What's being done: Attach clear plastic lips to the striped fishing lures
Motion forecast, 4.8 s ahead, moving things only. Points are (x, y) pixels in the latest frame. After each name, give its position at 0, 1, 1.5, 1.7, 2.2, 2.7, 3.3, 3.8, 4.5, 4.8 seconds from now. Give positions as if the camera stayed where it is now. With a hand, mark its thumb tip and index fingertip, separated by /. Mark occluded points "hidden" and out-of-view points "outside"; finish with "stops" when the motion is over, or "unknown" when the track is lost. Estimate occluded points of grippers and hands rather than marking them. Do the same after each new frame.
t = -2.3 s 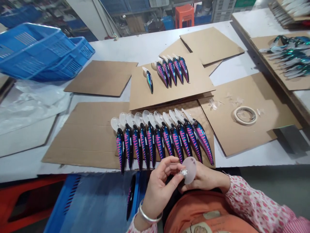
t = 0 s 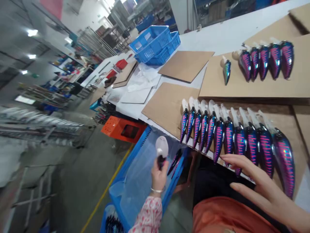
pink-striped blue lure with clear lip: (161, 157) (184, 156) stops
pink-striped blue lure with clear lip: (184, 122) (183, 121) (203, 132) (215, 137) (257, 160) (249, 166) (249, 169) (255, 171) (252, 170) (250, 174)
small clear plastic film piece: hidden hidden outside outside (304, 164) outside (291, 163) (282, 160) (277, 159) (259, 161)
left hand: (166, 161)/(164, 154) (181, 119)/(177, 119) unknown
right hand: (232, 185)/(225, 159) (253, 167)/(260, 186) outside outside (307, 167)/outside outside (285, 167)/(287, 160) (277, 168)/(280, 156) (273, 168)/(276, 154) (267, 185)/(264, 163)

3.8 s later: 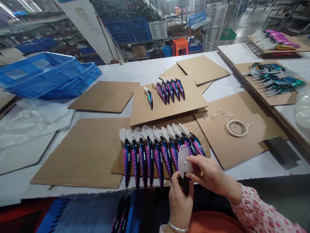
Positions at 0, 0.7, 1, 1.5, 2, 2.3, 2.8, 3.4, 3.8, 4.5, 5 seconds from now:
pink-striped blue lure with clear lip: (185, 182) (183, 183) (183, 187) (183, 188) (182, 187) (181, 188) (181, 187) (179, 189) (181, 192) stops
small clear plastic film piece: (187, 166) (185, 166) (184, 171) (185, 176) (182, 177) (181, 178) (181, 181) (180, 184) (183, 187) (183, 186) (182, 184)
left hand: (189, 179)/(181, 172) (188, 182)/(182, 173) (195, 199)/(192, 188) (180, 179)/(171, 176) (176, 177)/(167, 168) (178, 182)/(172, 173) (179, 187)/(183, 178) (178, 187)/(176, 179) (182, 190)/(178, 177) (179, 188)/(178, 182) (179, 192)/(184, 182)
right hand: (189, 172)/(186, 163) (188, 174)/(185, 162) (187, 193)/(185, 172) (182, 200)/(183, 192) (179, 199)/(183, 195) (178, 201)/(181, 196) (178, 199)/(180, 195) (177, 201)/(180, 197) (180, 210)/(179, 199) (183, 210)/(182, 201) (180, 206)/(182, 201)

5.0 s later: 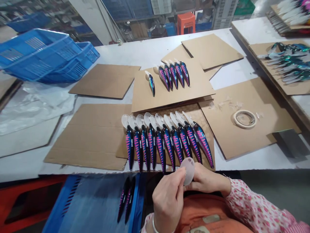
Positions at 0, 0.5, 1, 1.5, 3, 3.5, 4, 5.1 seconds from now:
pink-striped blue lure with clear lip: (184, 181) (183, 181) (182, 180) (177, 183) hidden hidden hidden (115, 203)
pink-striped blue lure with clear lip: (130, 144) (130, 144) (130, 144) (130, 144) (124, 147) hidden hidden (186, 168)
small clear plastic film piece: hidden hidden hidden hidden hidden (233, 101) (220, 123) (193, 151)
left hand: (181, 178)/(186, 171) (179, 175)/(179, 172) (178, 175)/(177, 174) (179, 189)/(170, 169) (125, 140)/(120, 141) unknown
right hand: (181, 192)/(183, 187) (181, 190)/(181, 184) (180, 194)/(180, 185) (181, 196)/(172, 183) (189, 155)/(194, 162) (234, 102)/(236, 98) (222, 122)/(222, 123) (194, 154)/(191, 150)

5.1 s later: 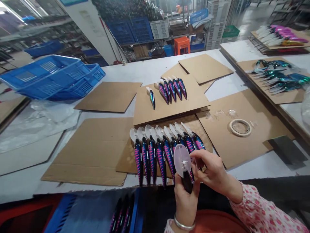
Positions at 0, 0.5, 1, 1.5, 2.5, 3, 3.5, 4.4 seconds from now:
pink-striped blue lure with clear lip: (186, 179) (189, 180) (195, 187) (192, 186) (190, 187) (187, 184) (186, 188) (185, 190)
small clear plastic film piece: (192, 161) (188, 166) (194, 170) (192, 168) (190, 175) (188, 179) (186, 183) (185, 182)
right hand: (193, 163)/(190, 159) (190, 168)/(186, 165) (194, 159)/(194, 147) (209, 141)/(210, 151) (184, 198)/(186, 190) (180, 200)/(182, 195) (182, 211)/(178, 194) (183, 209)/(181, 197)

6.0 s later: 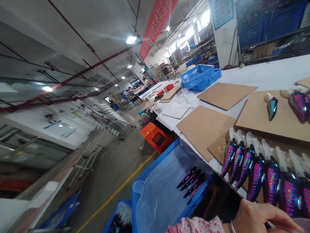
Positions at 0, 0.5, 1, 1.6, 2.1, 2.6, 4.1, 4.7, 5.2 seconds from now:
pink-striped blue lure with clear lip: hidden hidden outside (286, 230) (192, 169) (190, 166) hidden (211, 170) (211, 170)
pink-striped blue lure with clear lip: (229, 154) (229, 154) (229, 154) (229, 154) (229, 154) (229, 154) (275, 189) (283, 209) (286, 219)
left hand: outside/(301, 227) outside/(300, 225) outside/(299, 232) (284, 218)/(285, 210) (196, 175)/(193, 166) (190, 165)/(189, 162) outside/(301, 204) outside/(299, 207) outside/(290, 211)

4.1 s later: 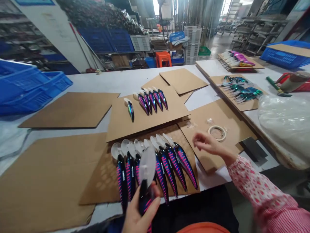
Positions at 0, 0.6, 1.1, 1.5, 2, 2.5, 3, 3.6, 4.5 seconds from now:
pink-striped blue lure with clear lip: (146, 193) (158, 198) (164, 200) (164, 203) (166, 209) (165, 213) (165, 211) (164, 216) (167, 220)
small clear plastic film piece: (195, 144) (166, 192) (166, 182) (163, 188) (164, 189) (163, 201) (163, 200) (163, 204) (164, 211)
left hand: (162, 195)/(159, 185) (167, 192)/(163, 185) (171, 198)/(163, 193) (171, 201)/(160, 192) (174, 219)/(173, 202) (158, 206)/(153, 199) (159, 206)/(157, 198) (159, 215)/(161, 205) (163, 213)/(158, 197)
right hand: (195, 142)/(193, 144) (174, 212)/(170, 194) (171, 183)/(165, 177) (169, 188)/(161, 183) (166, 223)/(162, 194) (158, 225)/(164, 216) (157, 226)/(166, 217) (158, 228)/(163, 223) outside/(167, 229)

